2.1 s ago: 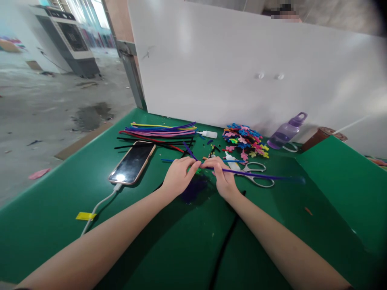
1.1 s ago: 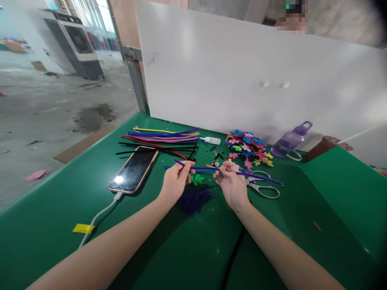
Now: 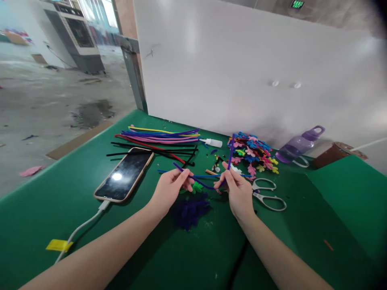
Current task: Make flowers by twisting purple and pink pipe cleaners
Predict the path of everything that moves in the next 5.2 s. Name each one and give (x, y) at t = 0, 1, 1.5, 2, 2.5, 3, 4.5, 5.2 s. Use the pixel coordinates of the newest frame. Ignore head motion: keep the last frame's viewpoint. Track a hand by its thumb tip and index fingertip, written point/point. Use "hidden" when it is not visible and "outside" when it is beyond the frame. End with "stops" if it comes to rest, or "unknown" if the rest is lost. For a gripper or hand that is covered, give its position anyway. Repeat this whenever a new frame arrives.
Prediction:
purple pipe cleaner: (220, 187) (206, 181) (199, 182) (197, 173) stops
left hand: (190, 170)/(193, 177) (194, 174)/(198, 179) (195, 174)/(199, 175) (185, 166)/(189, 168) (187, 168)/(190, 172) (189, 169)/(192, 172) (188, 167)/(190, 171) (186, 166)/(187, 169)
right hand: (227, 172)/(223, 163) (211, 186)/(204, 178) (208, 190)/(199, 183) (212, 186)/(215, 166) (207, 188)/(206, 174) (205, 190)/(207, 175) (207, 187)/(205, 178) (207, 187)/(204, 181)

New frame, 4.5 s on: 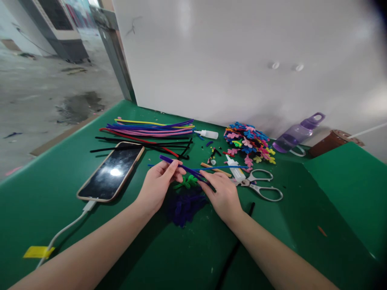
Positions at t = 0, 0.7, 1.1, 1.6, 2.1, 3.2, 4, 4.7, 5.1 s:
purple pipe cleaner: (190, 171) (188, 170) (186, 170) (185, 169) (182, 170) (191, 164) (220, 169) (205, 206) (206, 205)
left hand: (180, 162)/(182, 165) (177, 160)/(180, 164) (176, 160)/(178, 163) (172, 158)/(174, 162) (170, 158)/(173, 162) (172, 158)/(171, 160) (196, 185)/(199, 187) (194, 179)/(196, 181) (188, 174)/(188, 179)
right hand: (202, 181)/(199, 172) (201, 182)/(198, 176) (200, 182)/(199, 179) (201, 182)/(199, 177) (198, 187)/(198, 185) (218, 172)/(215, 170) (226, 165)/(217, 167) (202, 196)/(213, 205) (200, 191)/(207, 205)

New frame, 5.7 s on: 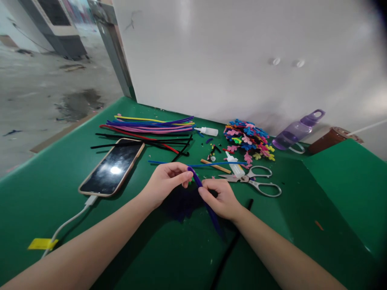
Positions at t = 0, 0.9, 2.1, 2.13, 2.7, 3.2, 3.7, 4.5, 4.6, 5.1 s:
purple pipe cleaner: (205, 200) (201, 196) (202, 193) (203, 194) (200, 195) (193, 195) (201, 188) (197, 189) (198, 190) (193, 198)
left hand: (193, 174)/(191, 176) (192, 172)/(191, 177) (187, 167)/(185, 174) (188, 168)/(186, 175) (196, 180)/(190, 185) (196, 177)/(186, 187) (196, 180)/(187, 187) (192, 172)/(185, 180) (193, 173)/(186, 180) (196, 178)/(187, 186)
right hand: (201, 190)/(214, 200) (199, 194)/(208, 202) (203, 177)/(193, 186) (203, 177)/(194, 185) (198, 189)/(196, 190) (193, 186)/(195, 188) (196, 190)/(201, 194) (196, 182)/(190, 187) (195, 182)/(188, 189) (193, 188)/(201, 192)

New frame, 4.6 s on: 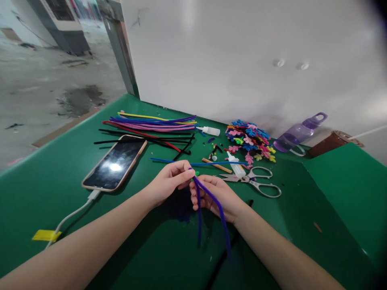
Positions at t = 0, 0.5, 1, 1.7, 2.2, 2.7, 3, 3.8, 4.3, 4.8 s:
purple pipe cleaner: (200, 188) (195, 196) (195, 183) (199, 176) (193, 178) (196, 177) (198, 179) (198, 177) stops
left hand: (195, 171)/(188, 178) (198, 176)/(189, 184) (197, 172)/(188, 181) (197, 173)/(195, 177) (197, 174)/(194, 177) (202, 182)/(197, 189) (203, 186)/(200, 190) (200, 176)/(196, 182) (200, 180)/(194, 187) (199, 179)/(196, 180)
right hand: (198, 180)/(190, 186) (196, 186)/(203, 190) (197, 186)/(196, 187) (206, 181)/(204, 177) (205, 182)/(202, 181) (209, 178)/(205, 177) (206, 179)/(202, 179) stops

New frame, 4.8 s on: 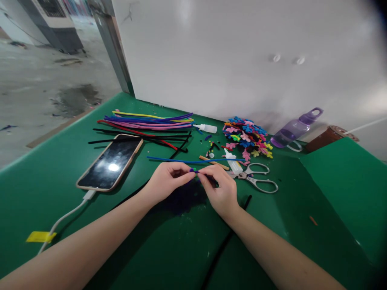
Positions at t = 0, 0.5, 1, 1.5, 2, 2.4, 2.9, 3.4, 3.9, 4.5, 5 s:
purple pipe cleaner: (194, 172) (193, 172) (192, 167) (186, 177) (191, 178) (192, 184) (191, 179) (190, 183) (194, 193) (195, 175) (195, 176)
left hand: (195, 176)/(192, 178) (196, 175)/(192, 180) (191, 166)/(186, 179) (190, 166)/(190, 171) (192, 170)/(189, 178) (192, 172)/(187, 179) (194, 172)/(183, 181) (193, 172)/(186, 181) (194, 176)/(186, 183) (190, 166)/(186, 179) (194, 170)/(188, 179)
right hand: (202, 176)/(198, 175) (201, 178)/(196, 175) (201, 177)/(195, 171) (193, 183)/(190, 179) (195, 181)/(187, 184) (192, 182)/(191, 187) (189, 182)/(196, 189) (191, 182)/(190, 189) (189, 183)/(190, 190) (194, 177)/(192, 184) (193, 179)/(193, 188)

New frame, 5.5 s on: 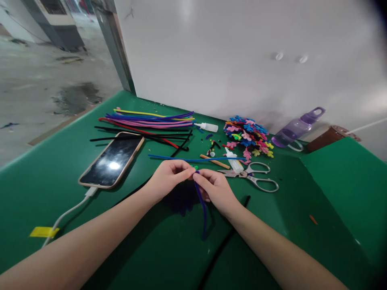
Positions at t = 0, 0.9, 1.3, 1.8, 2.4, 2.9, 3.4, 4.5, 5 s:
purple pipe cleaner: (197, 176) (204, 166) (201, 168) stops
left hand: (196, 170)/(192, 178) (200, 180)/(196, 186) (194, 168)/(191, 176) (193, 167)/(192, 175) (195, 168)/(194, 174) (195, 169)/(193, 172) (198, 174)/(196, 171) (197, 172)/(194, 172) (196, 170)/(194, 173)
right hand: (195, 174)/(191, 182) (205, 165)/(199, 168) (203, 167)/(203, 177) (200, 172)/(202, 183) (201, 171)/(200, 182) (200, 171)/(201, 184) (201, 171)/(202, 182) (201, 172)/(204, 186) (201, 172)/(204, 185)

